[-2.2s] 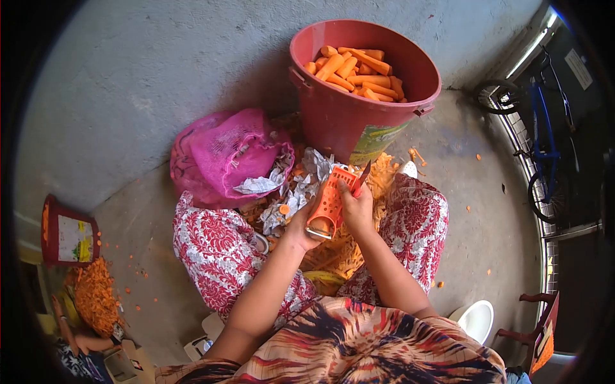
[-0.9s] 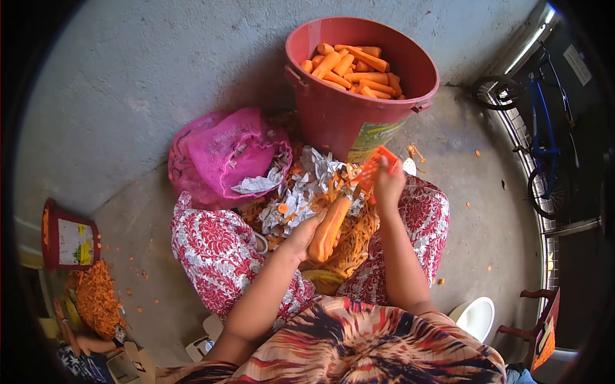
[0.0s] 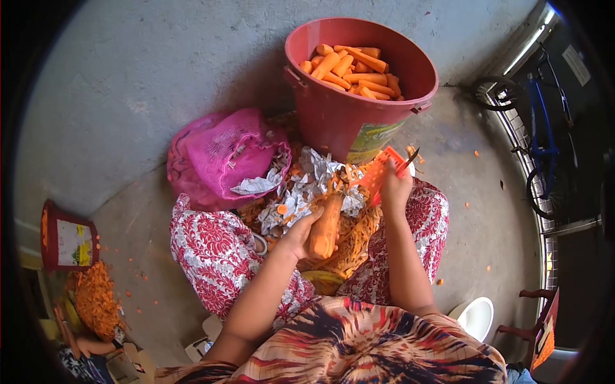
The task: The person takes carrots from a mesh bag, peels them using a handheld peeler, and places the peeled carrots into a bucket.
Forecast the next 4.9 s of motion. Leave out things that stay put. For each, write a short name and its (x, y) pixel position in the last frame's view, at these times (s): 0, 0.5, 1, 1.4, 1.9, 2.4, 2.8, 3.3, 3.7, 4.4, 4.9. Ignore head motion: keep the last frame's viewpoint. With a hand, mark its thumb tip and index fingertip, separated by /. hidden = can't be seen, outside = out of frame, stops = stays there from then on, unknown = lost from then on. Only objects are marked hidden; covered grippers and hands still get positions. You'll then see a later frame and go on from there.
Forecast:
orange plastic peeler: (378, 173) (329, 211) (375, 179) (341, 196) (362, 178) (336, 199) (377, 170) (327, 207) (371, 175) (388, 168) (364, 186)
small red-handled knife: (407, 161) (354, 190) (396, 171) (370, 177) (384, 172) (366, 178) (398, 165) (350, 188) (399, 163) (414, 160) (391, 170)
thick carrot: (326, 227) (323, 233) (324, 230) (312, 216) (327, 233) (316, 224) (323, 228) (317, 233) (320, 222) (325, 225) (312, 206)
left hand: (321, 208)/(337, 215) (315, 204)/(330, 203) (319, 211)/(337, 219) (304, 197)/(320, 197) (323, 213)/(338, 222) (313, 196)/(332, 199) (318, 209)/(334, 220) (314, 206)/(328, 206) (316, 208)/(329, 211) (322, 209)/(334, 220) (319, 218)/(308, 199)
right hand: (387, 162)/(384, 163) (336, 191)/(337, 193) (388, 166)/(385, 168) (350, 176)/(348, 174) (374, 165)/(375, 178) (347, 179)/(346, 178) (390, 158)/(386, 159) (334, 188)/(335, 190) (384, 162)/(380, 161) (403, 155)/(399, 159) (373, 173)/(370, 173)

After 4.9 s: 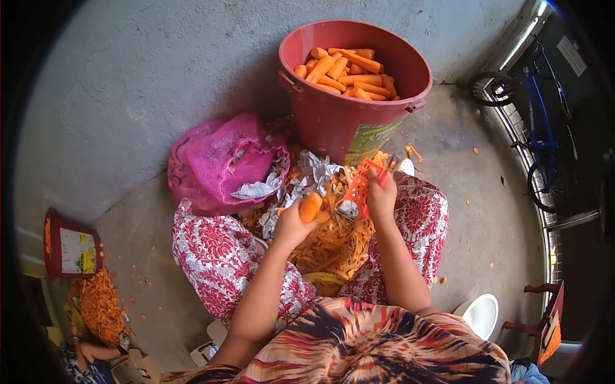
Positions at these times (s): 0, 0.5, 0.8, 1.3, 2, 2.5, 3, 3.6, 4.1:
orange plastic peeler: (360, 187) (336, 235) (335, 235) (336, 236) (316, 238) (347, 211) (335, 196) (366, 184) (334, 203)
small red-handled knife: (386, 170) (326, 215) (322, 212) (327, 213) (345, 196) (356, 186) (342, 188) (393, 177) (361, 188)
thick carrot: (309, 208) (305, 208) (308, 208) (312, 209) (312, 203) (328, 214) (323, 217) (317, 215) (317, 215)
left hand: (317, 220)/(305, 201) (314, 218)/(297, 209) (317, 220)/(302, 210) (320, 220)/(307, 211) (313, 201)/(311, 193) (319, 213)/(324, 203) (327, 231)/(319, 230) (311, 205)/(324, 221) (313, 207)/(326, 213)
right hand: (369, 173)/(366, 173) (332, 223)/(331, 220) (330, 222)/(326, 221) (328, 223)/(326, 220) (311, 220)/(308, 223) (344, 191)/(339, 196) (337, 194)/(338, 194) (378, 173)/(375, 178) (345, 186)/(345, 189)

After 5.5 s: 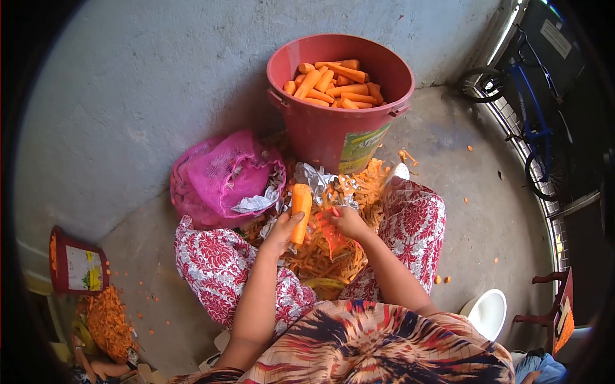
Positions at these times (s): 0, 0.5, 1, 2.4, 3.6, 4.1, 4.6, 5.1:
orange plastic peeler: (332, 233) (333, 240) (330, 242) (329, 248) (333, 244) (344, 243) (338, 260) (335, 256)
small red-handled knife: (332, 208) (319, 215) (318, 217) (311, 224) (315, 223) (333, 218) hidden hidden
thick carrot: (301, 212) (305, 214) (306, 213) (306, 221) (307, 223) (309, 222) (331, 149) (348, 74)
left hand: (302, 212)/(307, 214) (314, 220)/(309, 219) (316, 221)/(307, 219) (313, 237)/(310, 231) (314, 238)/(305, 230) (317, 239)/(312, 228) (331, 138)/(334, 131) (248, 182)/(249, 186)
right hand: (326, 217)/(330, 218) (327, 225)/(330, 220) (323, 226)/(326, 223) (319, 233)/(325, 230) (325, 232)/(328, 231) (341, 229)/(343, 228) (330, 249)/(334, 247) (324, 243)/(328, 244)

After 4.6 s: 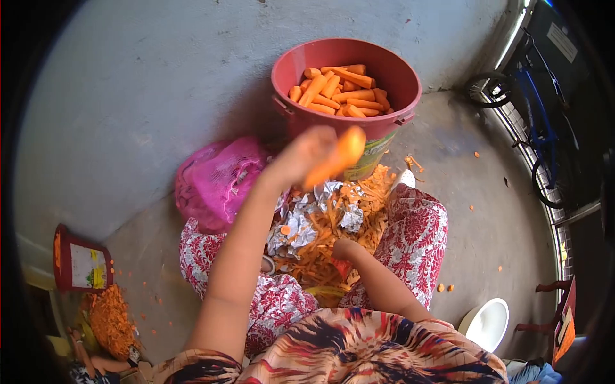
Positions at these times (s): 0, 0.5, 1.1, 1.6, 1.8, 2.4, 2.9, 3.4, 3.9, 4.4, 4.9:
orange plastic peeler: (341, 267) (338, 263) (325, 237) (323, 254) (318, 251) (323, 253) (316, 249) (322, 208) (324, 225) (326, 263) (327, 262)
small red-handled knife: hidden hidden (314, 217) (311, 237) (306, 238) (310, 234) (306, 228) (330, 189) (329, 198) hidden hidden
thick carrot: (336, 157) (355, 81) (332, 110) (332, 110) (332, 110) (333, 113) (345, 99) (294, 153) (310, 205) (343, 100) (320, 105)
pink mesh bag: (221, 182) (221, 182) (231, 172) (229, 177) (229, 178) stops
left hand: (334, 150)/(337, 142) (254, 188)/(255, 192) (249, 179)/(250, 180) (219, 153)/(219, 155) (228, 169)/(227, 171) (331, 107)/(320, 106) (343, 106)/(345, 91) (297, 161)/(293, 146) (309, 210)/(308, 193) (339, 110)/(334, 85) (252, 164)/(253, 166)
right hand: (333, 256)/(338, 254) (327, 250)/(332, 251) (318, 223)/(312, 229) (314, 243)/(320, 242) (309, 244)/(313, 246) (315, 241)/(321, 243) (310, 233)/(316, 237) (327, 197)/(330, 197) (327, 206)/(326, 207) (320, 253)/(323, 254) (318, 250)/(321, 252)

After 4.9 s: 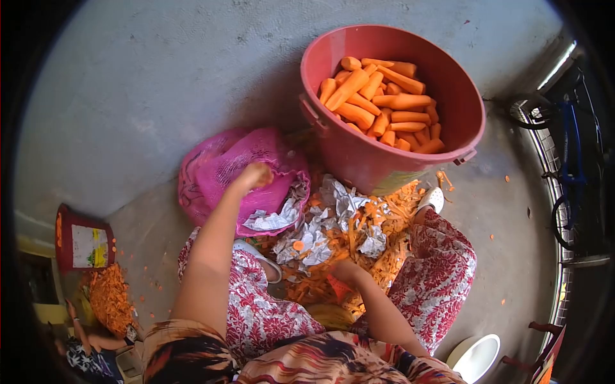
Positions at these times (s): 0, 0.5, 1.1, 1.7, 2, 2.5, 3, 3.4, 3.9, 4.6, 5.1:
orange plastic peeler: (339, 286) (336, 283) (331, 277) (332, 274) (333, 279) (356, 269) (330, 305) (368, 269) (333, 301) (414, 234) (333, 300)
small red-handled knife: hidden hidden (326, 259) (326, 256) (321, 258) (376, 245) (364, 283) (398, 261) (371, 281) (443, 226) (362, 283)
long tapered carrot: hidden hidden hidden hidden (250, 187) (299, 261) (321, 306) (327, 314) (321, 314) (331, 306) (325, 310)
left hand: (268, 169)/(269, 171) (234, 158)/(234, 152) (249, 163)/(248, 164) (246, 155)/(248, 159) (247, 169)/(254, 173) (291, 248)/(312, 249) (320, 282)/(335, 282) (328, 298)/(347, 304) (321, 285)/(339, 284) (325, 296)/(342, 302) (322, 280)/(340, 282)
right hand: (332, 273)/(334, 274) (327, 266)/(334, 271) (325, 262)/(334, 267) (327, 259)/(333, 264) (324, 264)/(333, 267) (362, 248)/(358, 254) (337, 289)/(343, 286) (383, 258)/(383, 261) (341, 285)/(346, 284) (429, 219)/(427, 219) (338, 285)/(345, 282)

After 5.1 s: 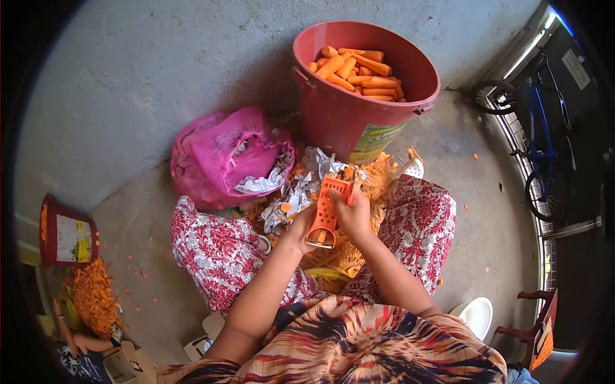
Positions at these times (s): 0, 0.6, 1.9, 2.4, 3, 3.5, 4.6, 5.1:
orange plastic peeler: (328, 210) (344, 197) (328, 212) (379, 170) (335, 204) (345, 198) (329, 209) (388, 167)
small red-handled knife: (352, 189) (375, 177) (354, 192) (407, 156) (358, 188) (375, 178) (354, 187) (416, 157)
long tapered carrot: (320, 232) (321, 214) (320, 234) (326, 222) (324, 233) (322, 214) (317, 233) (332, 221)
left hand: (315, 201)/(331, 203) (315, 204)/(331, 209) (316, 204)/(330, 205) (323, 212)/(337, 216) (323, 207)/(337, 212) (317, 204)/(332, 208) (317, 207)/(328, 207) (322, 213)/(339, 220)
right hand: (332, 193)/(337, 192) (349, 180)/(350, 178) (332, 196)/(338, 197) (389, 155)/(387, 155) (341, 186)/(346, 191) (353, 180)/(353, 178) (334, 192)/(337, 194) (402, 153)/(400, 159)

